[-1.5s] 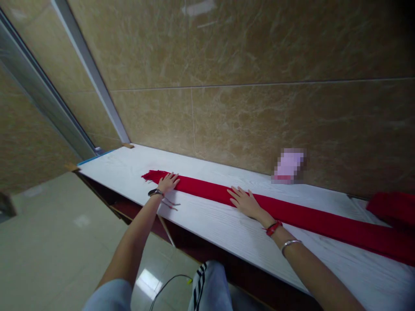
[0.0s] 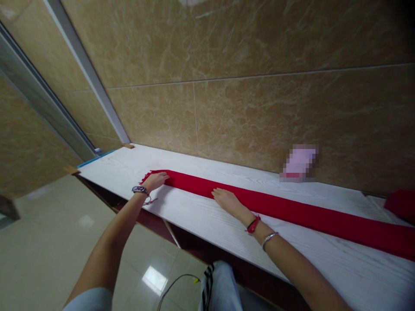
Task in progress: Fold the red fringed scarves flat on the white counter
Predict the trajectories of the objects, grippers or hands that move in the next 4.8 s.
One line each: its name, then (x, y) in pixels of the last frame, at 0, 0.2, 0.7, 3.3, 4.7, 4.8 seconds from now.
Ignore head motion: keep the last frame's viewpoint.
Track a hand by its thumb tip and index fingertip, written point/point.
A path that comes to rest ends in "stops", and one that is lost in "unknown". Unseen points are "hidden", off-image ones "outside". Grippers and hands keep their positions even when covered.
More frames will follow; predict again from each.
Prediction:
red fringed scarf: (272, 206) (271, 206) (271, 205) (235, 192) (251, 186) (252, 187)
left hand: (164, 179)/(170, 179) (161, 177)/(167, 176) (159, 178)/(164, 176) (292, 214)/(296, 206) (315, 209)/(315, 199) (311, 206)/(312, 197)
right hand: (217, 197)/(211, 194) (218, 194)/(211, 191) (218, 197)/(208, 191) (392, 219)/(394, 214) outside (414, 183)/(410, 185)

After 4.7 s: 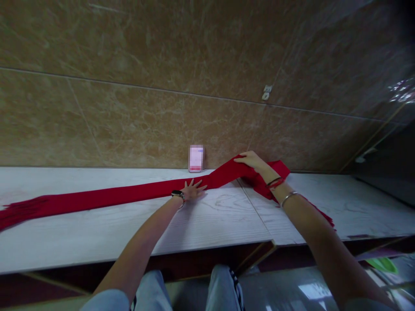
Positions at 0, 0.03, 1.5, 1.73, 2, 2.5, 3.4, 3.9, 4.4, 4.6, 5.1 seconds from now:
red fringed scarf: (159, 189) (158, 190) (163, 190) (164, 188) (163, 189) (164, 187) (165, 189) (166, 189) (166, 189) (167, 189) (169, 187)
left hand: (205, 192)/(207, 185) (203, 191)/(205, 184) (191, 194)/(189, 196) (181, 202)/(182, 197) (181, 206)/(183, 191) (173, 205)/(182, 196) (173, 210)/(176, 203) (174, 210)/(174, 199) (114, 197)/(113, 191) (110, 199)/(109, 194) (155, 195)/(158, 186)
right hand: (234, 161)/(234, 162) (231, 163)/(231, 165) (202, 172)/(203, 169) (195, 173)/(194, 173) (198, 174)/(197, 176) (196, 177)/(194, 174) (192, 180)/(194, 182) (186, 191)/(182, 185) (172, 210)/(164, 206) (183, 207)/(177, 202) (197, 188)/(192, 184)

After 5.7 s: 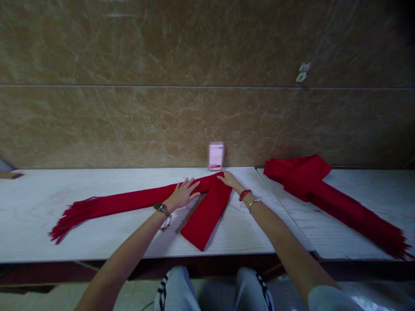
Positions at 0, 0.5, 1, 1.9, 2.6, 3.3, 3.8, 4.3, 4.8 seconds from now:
red fringed scarf: (191, 187) (191, 187) (192, 188) (180, 192) (176, 192) (198, 203) (202, 202) (202, 203) (201, 199)
left hand: (198, 194)/(198, 183) (208, 191)/(207, 182) (185, 190)/(186, 181) unknown
right hand: (218, 177)/(218, 175) (213, 179)/(211, 172) (202, 185)/(199, 177) (176, 197)/(172, 190) (175, 197)/(172, 189) (212, 211)/(204, 211) (215, 205)/(210, 208) (206, 193)/(203, 194) (212, 189)/(209, 188)

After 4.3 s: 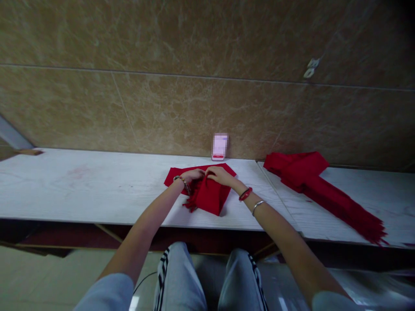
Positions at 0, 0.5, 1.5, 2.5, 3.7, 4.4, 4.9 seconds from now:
left hand: (207, 178)/(208, 179) (199, 183)/(199, 173) (196, 179)/(197, 174) (179, 175)/(177, 169) (187, 174)/(187, 167) (194, 208)/(205, 198) (186, 192)/(186, 183)
right hand: (208, 177)/(206, 178) (213, 174)/(211, 173) (231, 184)/(228, 179) (229, 170)/(227, 165) (218, 194)/(212, 180) (222, 187)/(213, 187) (206, 176)/(208, 176)

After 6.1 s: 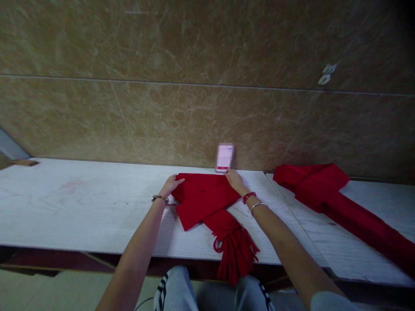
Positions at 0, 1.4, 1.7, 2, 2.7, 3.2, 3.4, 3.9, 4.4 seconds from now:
left hand: (185, 180)/(182, 179) (199, 228)/(205, 226) (194, 220)/(207, 209) (183, 197)/(181, 189) (187, 208)/(191, 198) (176, 208)/(191, 201) (176, 207)/(193, 202) (174, 207)/(187, 201) (176, 211)/(185, 210)
right hand: (225, 174)/(225, 173) (229, 200)/(214, 195) (226, 200)/(214, 191) (212, 226)/(209, 204) (204, 225)/(200, 221) (205, 232)/(192, 226) (205, 234)/(191, 230) (214, 215)/(208, 204) (211, 241)/(200, 221)

